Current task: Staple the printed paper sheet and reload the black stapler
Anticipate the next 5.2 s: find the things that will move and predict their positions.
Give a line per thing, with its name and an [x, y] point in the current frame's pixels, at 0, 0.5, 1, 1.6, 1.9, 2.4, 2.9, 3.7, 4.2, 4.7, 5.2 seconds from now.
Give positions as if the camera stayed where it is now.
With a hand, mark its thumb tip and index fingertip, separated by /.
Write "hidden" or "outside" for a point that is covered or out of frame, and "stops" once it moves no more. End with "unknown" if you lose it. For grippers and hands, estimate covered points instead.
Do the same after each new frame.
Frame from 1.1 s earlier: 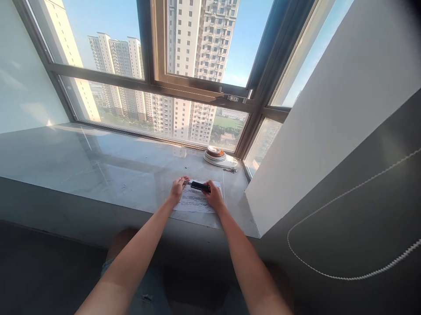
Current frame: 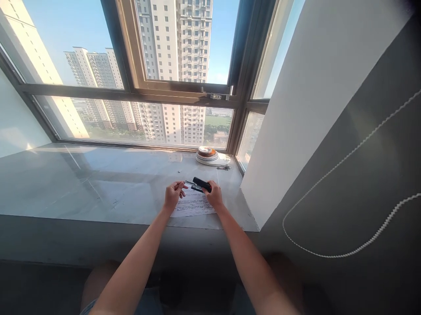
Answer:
left hand: [184, 183]/[185, 184] [193, 191]/[193, 192] [190, 186]/[190, 191] [187, 184]/[186, 188] [178, 183]/[179, 191] [178, 171]/[181, 169] [173, 177]/[176, 176] [183, 190]/[187, 189] [184, 189]/[188, 188] [183, 189]/[186, 191] [188, 194]/[189, 185]
right hand: [203, 188]/[203, 184] [195, 194]/[193, 187] [203, 186]/[202, 184] [225, 182]/[225, 180] [222, 182]/[225, 179] [224, 180]/[226, 179] [224, 181]/[224, 182] [200, 194]/[198, 187] stops

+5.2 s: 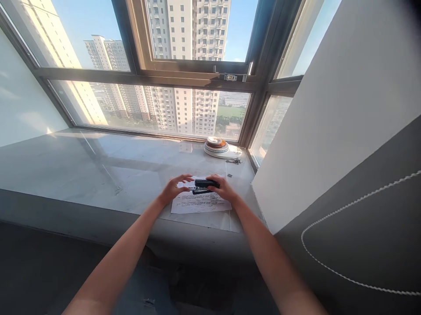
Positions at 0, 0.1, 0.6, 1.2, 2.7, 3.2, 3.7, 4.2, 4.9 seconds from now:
black stapler: [205, 186] [200, 188] [200, 187] [220, 189] [220, 189] [197, 187] [224, 170] [230, 174] [227, 177]
left hand: [191, 188]/[192, 178] [192, 189]/[192, 178] [188, 185]/[189, 179] [158, 185]/[160, 180] [175, 184]/[173, 180] [181, 184]/[182, 178] [178, 183]/[183, 182] [174, 184]/[182, 182] [173, 184]/[181, 183]
right hand: [206, 187]/[203, 181] [203, 189]/[200, 183] [202, 193]/[200, 185] [232, 178]/[229, 175] [207, 179]/[206, 174] [198, 192]/[196, 182] [225, 172]/[225, 166] [233, 177]/[231, 171] [230, 173]/[225, 175]

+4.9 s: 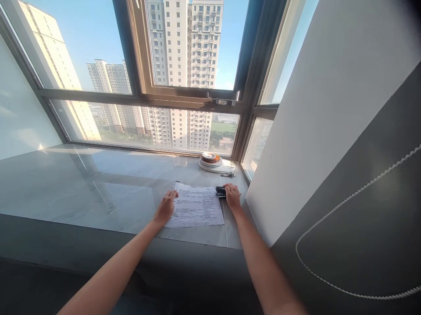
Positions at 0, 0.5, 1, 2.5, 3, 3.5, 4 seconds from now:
black stapler: [223, 192] [224, 192] [224, 193] [197, 204] [197, 204] [197, 202] [189, 203]
printed paper sheet: [195, 206] [196, 207] [195, 208] [193, 217] stops
left hand: [170, 200]/[177, 198] [170, 200]/[178, 199] [172, 197]/[176, 195] [178, 200]/[183, 201] [177, 194]/[184, 194] [179, 194]/[183, 194] unknown
right hand: [226, 187]/[221, 190] [214, 191]/[212, 189] [213, 193]/[212, 191] [209, 196]/[202, 196] [210, 197]/[203, 198] [199, 206]/[196, 201] [189, 210]/[183, 206]

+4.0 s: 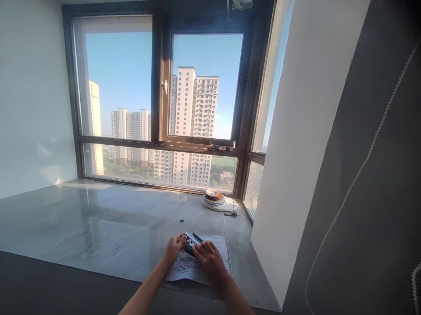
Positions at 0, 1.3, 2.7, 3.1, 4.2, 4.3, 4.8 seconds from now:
black stapler: [195, 244] [200, 243] [208, 248] stops
small strip of staples: [182, 220] [182, 220] [232, 228] stops
right hand: [196, 253]/[190, 248] [197, 256]/[192, 251] [235, 234]/[231, 230] [236, 234]/[233, 229] [207, 253]/[206, 240] stops

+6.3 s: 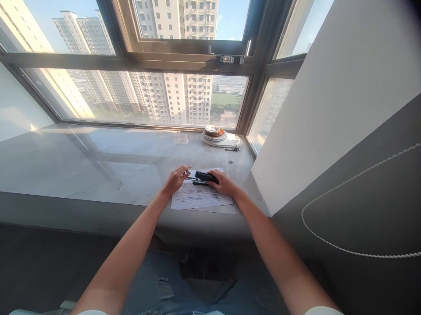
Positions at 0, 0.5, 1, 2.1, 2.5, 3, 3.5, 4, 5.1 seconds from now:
black stapler: [206, 179] [206, 179] [206, 179] [206, 179] [208, 179] [206, 180] [205, 183] [207, 185] [219, 179]
printed paper sheet: [201, 192] [201, 192] [201, 192] [201, 192] [201, 192] [201, 192] [200, 195] [202, 197] [209, 186]
left hand: [188, 174]/[192, 172] [193, 179]/[194, 178] [192, 179]/[194, 178] [184, 179]/[190, 175] [187, 178]/[191, 175] [191, 181]/[188, 179] [193, 182]/[181, 188] [182, 177]/[178, 183] [143, 178]/[145, 175]
right hand: [207, 182]/[204, 176] [208, 182]/[205, 175] [207, 182]/[205, 176] [208, 181]/[205, 175] [209, 181]/[206, 175] [208, 183]/[205, 176] [205, 185]/[202, 177] [209, 188]/[206, 178] [212, 168]/[212, 162]

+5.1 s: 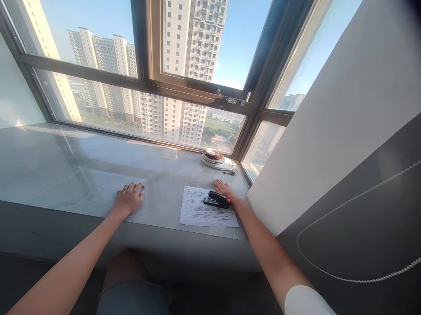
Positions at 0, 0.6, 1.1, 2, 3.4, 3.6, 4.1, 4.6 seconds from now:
black stapler: [218, 200] [218, 200] [218, 200] [234, 200] [223, 198] stops
printed paper sheet: [208, 207] [158, 210] [194, 207] [196, 205] [188, 202] [188, 202] [189, 202] [186, 208]
left hand: [144, 193]/[145, 189] [134, 185]/[137, 183] [145, 190]/[146, 187] [181, 210]/[183, 196] [180, 207]/[182, 198] [181, 210]/[183, 199] [180, 229]/[190, 208] [180, 222]/[198, 210]
right hand: [212, 188]/[212, 183] [170, 184]/[168, 175] [207, 189]/[204, 181] [238, 200]/[235, 194] [229, 201]/[225, 190] [229, 201]/[226, 190] [231, 200]/[227, 189] [235, 205]/[228, 192]

